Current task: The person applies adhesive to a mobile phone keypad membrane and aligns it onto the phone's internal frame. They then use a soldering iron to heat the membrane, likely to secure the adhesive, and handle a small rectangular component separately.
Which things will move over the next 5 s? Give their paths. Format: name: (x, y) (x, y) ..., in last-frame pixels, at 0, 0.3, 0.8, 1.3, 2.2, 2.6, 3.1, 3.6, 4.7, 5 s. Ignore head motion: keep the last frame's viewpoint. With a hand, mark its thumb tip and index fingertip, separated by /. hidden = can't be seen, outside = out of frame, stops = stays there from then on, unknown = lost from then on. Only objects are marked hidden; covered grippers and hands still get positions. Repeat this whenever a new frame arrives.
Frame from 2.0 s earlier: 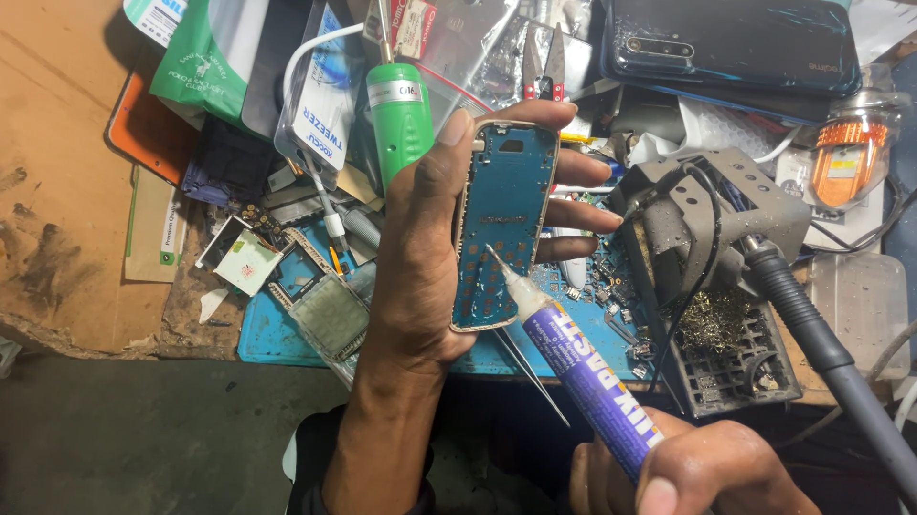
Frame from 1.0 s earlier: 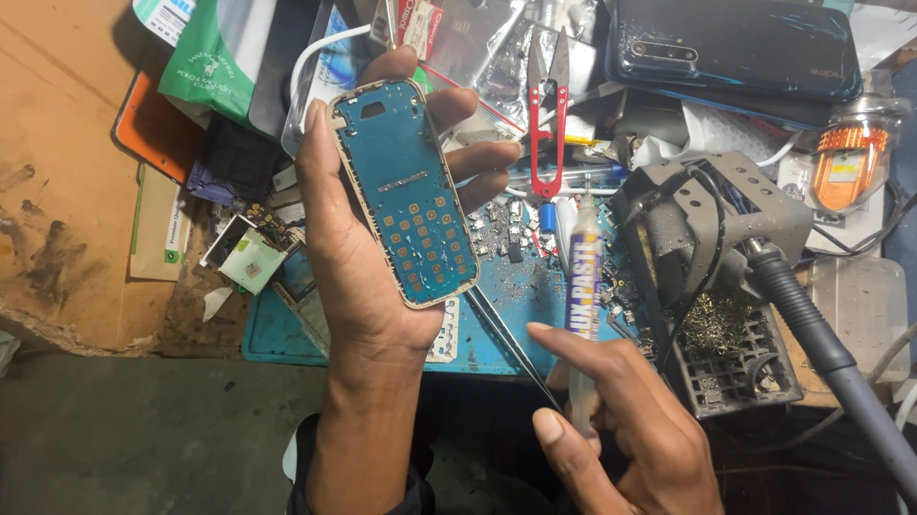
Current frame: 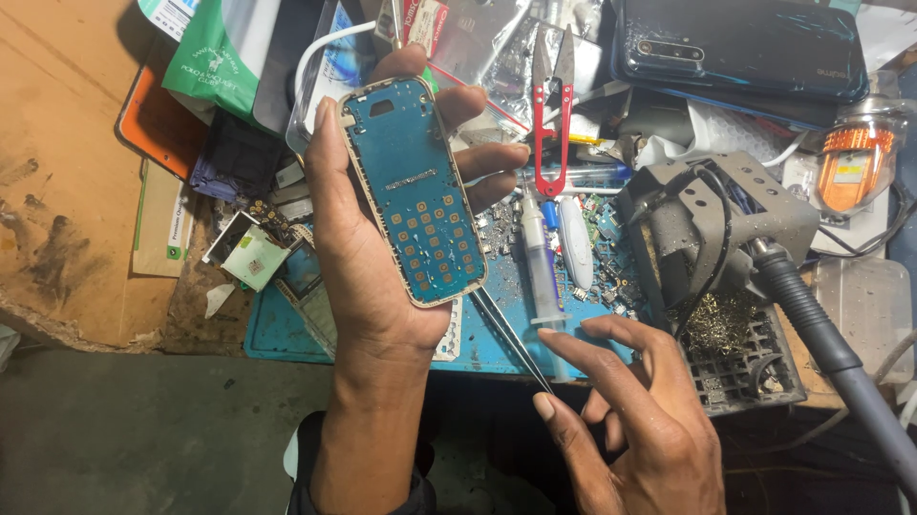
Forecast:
phone frame with blue circuit board: (413, 192) (449, 202) (407, 195) (373, 190) (365, 186) (368, 189) (368, 188) (363, 188) (374, 202) (416, 216)
white keypad membrane: (450, 332) (450, 332) (450, 332) (450, 332) (450, 332) (442, 332) (445, 332) (447, 332) (486, 298) (510, 296)
left hand: (317, 121)/(420, 74) (356, 124)/(460, 99) (314, 124)/(410, 81) (267, 128)/(354, 71) (254, 127)/(344, 78) (257, 128)/(346, 83) (255, 131)/(344, 80) (250, 129)/(341, 73) (273, 118)/(374, 72) (331, 113)/(432, 86)
right hand: (546, 397)/(551, 334) (566, 387)/(583, 327) (578, 389)/(581, 341) (508, 384)/(503, 354) (435, 371)/(451, 294) (438, 372)/(451, 304) (431, 379)/(452, 291) (475, 324)/(465, 302) (534, 296)/(526, 272) (562, 292)/(552, 264)

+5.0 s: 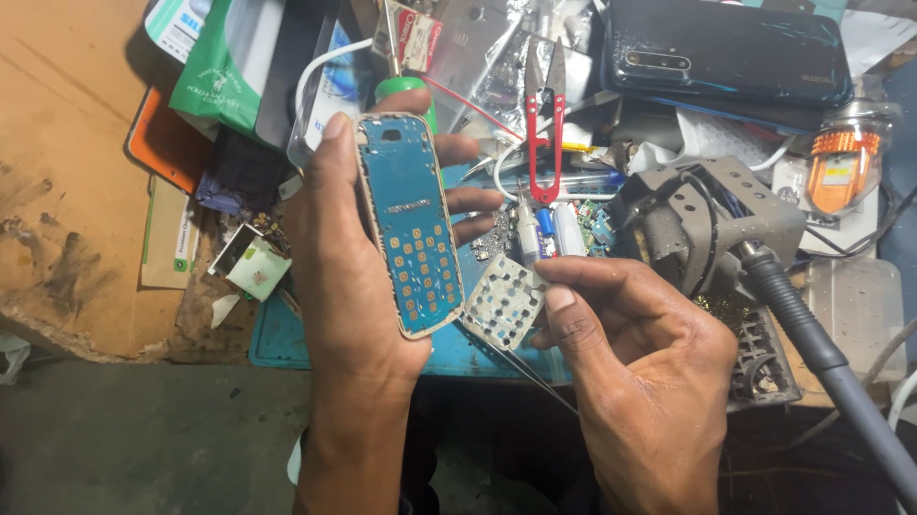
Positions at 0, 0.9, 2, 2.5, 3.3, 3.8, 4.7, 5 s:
phone frame with blue circuit board: (408, 225) (513, 253) (479, 244) (478, 242) (488, 249) (486, 248) (513, 236) (532, 229)
white keypad membrane: (503, 302) (521, 305) (481, 290) (481, 291) (485, 301) (483, 302) (511, 291) (530, 283)
left hand: (325, 128)/(422, 100) (488, 145)/(539, 155) (415, 146)/(509, 128) (409, 147)/(510, 128) (426, 146)/(531, 125) (420, 142)/(525, 122) (416, 131)/(521, 105) (526, 243)/(520, 80)
right hand: (552, 297)/(543, 270) (540, 281)/(563, 250) (477, 313)/(480, 269) (489, 312)/(490, 272) (520, 295)/(518, 260) (515, 293)/(520, 254) (541, 286)/(546, 239) (559, 278)/(566, 236)

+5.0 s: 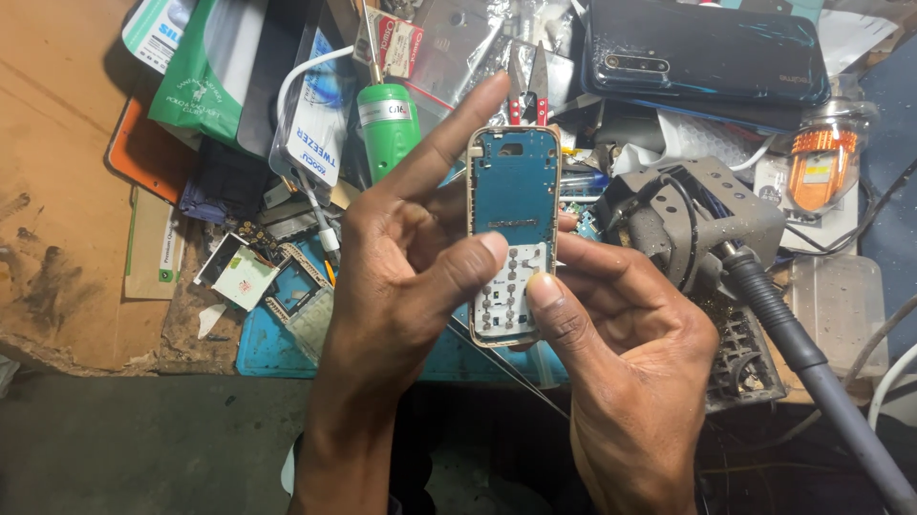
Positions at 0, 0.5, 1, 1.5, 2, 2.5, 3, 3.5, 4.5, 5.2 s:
phone frame with blue circuit board: (512, 236) (510, 232) (512, 231) (508, 233) (508, 233) (506, 231) (505, 218) (467, 224) (406, 215) (419, 220)
white keypad membrane: (510, 290) (511, 284) (514, 282) (515, 283) (515, 282) (516, 281) (517, 267) (481, 271) (426, 259) (437, 263)
left hand: (502, 251)/(494, 88) (490, 263)/(496, 104) (505, 259)/(499, 101) (517, 245)/(504, 109) (516, 244)/(503, 105) (518, 243)/(504, 101) (510, 233)/(491, 102) (378, 158)/(471, 125) (318, 167)/(389, 110) (336, 171)/(406, 121)
right hand: (540, 284)/(548, 240) (542, 281)/(546, 242) (540, 284)/(551, 237) (542, 284)/(551, 239) (551, 279)/(550, 238) (559, 276)/(555, 234) (540, 292)/(553, 223) (516, 299)/(520, 231) (491, 327)/(453, 274) (499, 334)/(459, 277)

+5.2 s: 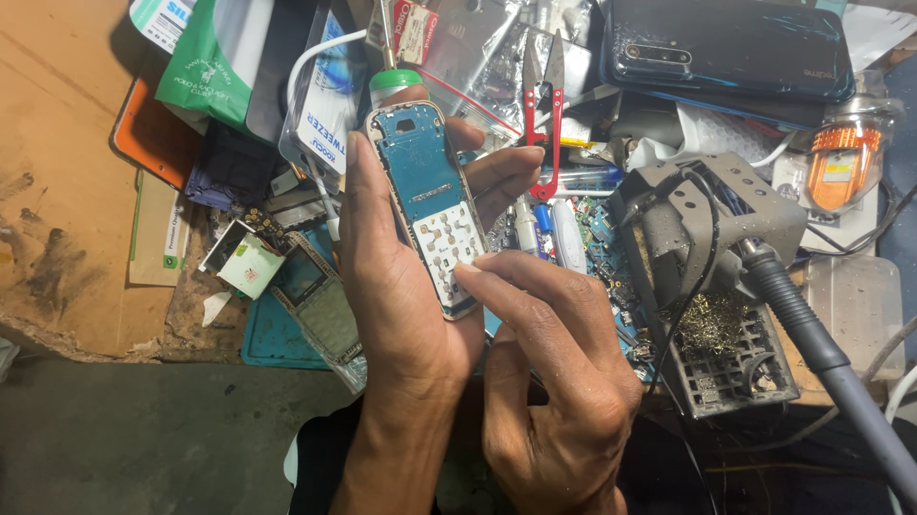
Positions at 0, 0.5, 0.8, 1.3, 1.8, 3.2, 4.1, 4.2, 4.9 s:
phone frame with blue circuit board: (433, 209) (437, 208) (443, 210) (434, 209) (449, 214) (461, 217) (442, 212) (440, 212) (427, 209)
white keypad membrane: (450, 253) (456, 253) (459, 256) (453, 253) (464, 252) (471, 264) (456, 256) (454, 255) (443, 256)
left hand: (349, 155)/(422, 106) (350, 154)/(425, 100) (354, 152)/(438, 116) (350, 153)/(424, 105) (370, 151)/(443, 107) (382, 147)/(463, 107) (360, 147)/(442, 103) (358, 145)/(441, 103) (341, 145)/(426, 100)
right hand: (511, 328)/(473, 268) (514, 328)/(475, 262) (515, 341)/(475, 263) (522, 330)/(488, 254) (502, 328)/(461, 264) (524, 337)/(486, 260) (511, 334)/(457, 285) (512, 336)/(456, 285) (517, 333)/(463, 296)

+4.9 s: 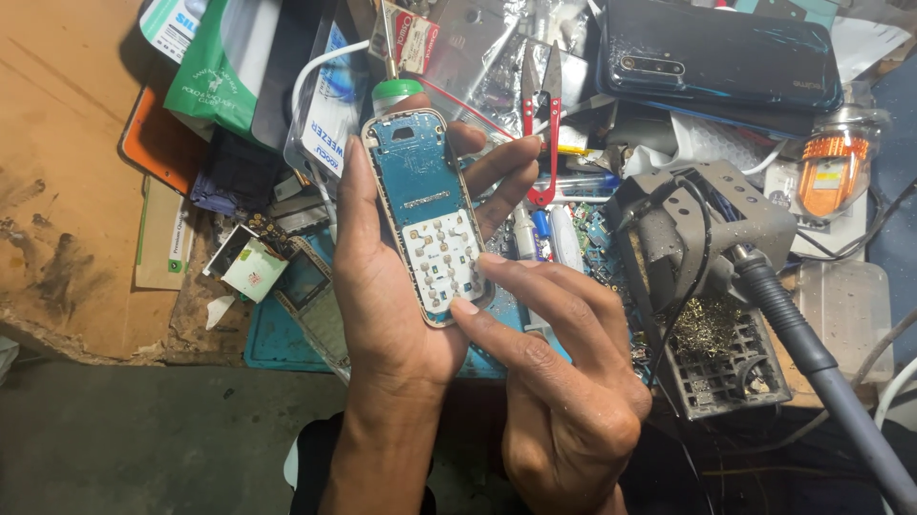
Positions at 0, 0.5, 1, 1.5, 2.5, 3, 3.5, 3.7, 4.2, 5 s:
phone frame with blue circuit board: (428, 216) (434, 220) (450, 224) (450, 226) (479, 233) (476, 235) (460, 231) (453, 229) (432, 223) (442, 227)
white keypad membrane: (444, 262) (450, 264) (464, 271) (464, 271) (491, 279) (487, 279) (474, 271) (469, 270) (449, 266) (457, 271)
left hand: (345, 155)/(428, 111) (351, 156)/(432, 114) (369, 159)/(454, 121) (374, 159)/(454, 117) (404, 161)/(485, 121) (407, 162)/(477, 125) (384, 156)/(453, 119) (372, 155)/(441, 117) (348, 151)/(422, 116) (359, 157)/(435, 117)
right hand: (516, 337)/(464, 301) (529, 330)/(486, 282) (565, 309)/(541, 290) (534, 323)/(551, 280) (540, 323)/(560, 275) (538, 335)/(555, 283) (530, 332)/(549, 292) (529, 339)/(548, 298) (550, 346)/(574, 301) (572, 337)/(587, 281)

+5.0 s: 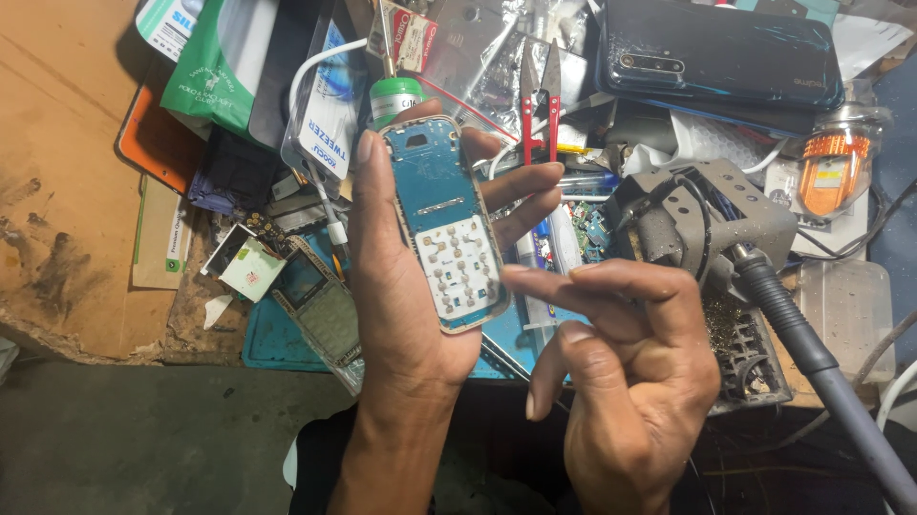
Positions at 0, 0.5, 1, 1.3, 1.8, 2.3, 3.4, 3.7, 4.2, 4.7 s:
phone frame with blue circuit board: (441, 223) (482, 234) (490, 235) (482, 233) (465, 231) (445, 222) (444, 273) (479, 340) (452, 388) (575, 331)
white keypad membrane: (457, 267) (491, 279) (499, 280) (493, 277) (478, 275) (459, 267) (457, 322) (488, 389) (460, 428) (570, 380)
left hand: (358, 153)/(435, 112) (409, 156)/(483, 120) (418, 153)/(492, 118) (407, 156)/(480, 121) (387, 152)/(466, 116) (365, 146)/(440, 108) (337, 188)/(435, 142) (395, 281)/(473, 201) (379, 332)/(456, 268) (522, 274)/(592, 196)
right hand: (572, 334)/(588, 278) (560, 335)/(588, 266) (550, 345)/(573, 292) (551, 344)/(570, 298) (567, 341)/(586, 298) (570, 338)/(589, 303) (523, 346)/(520, 292) (531, 395)/(520, 348) (678, 481)/(694, 401) (781, 472)/(846, 373)

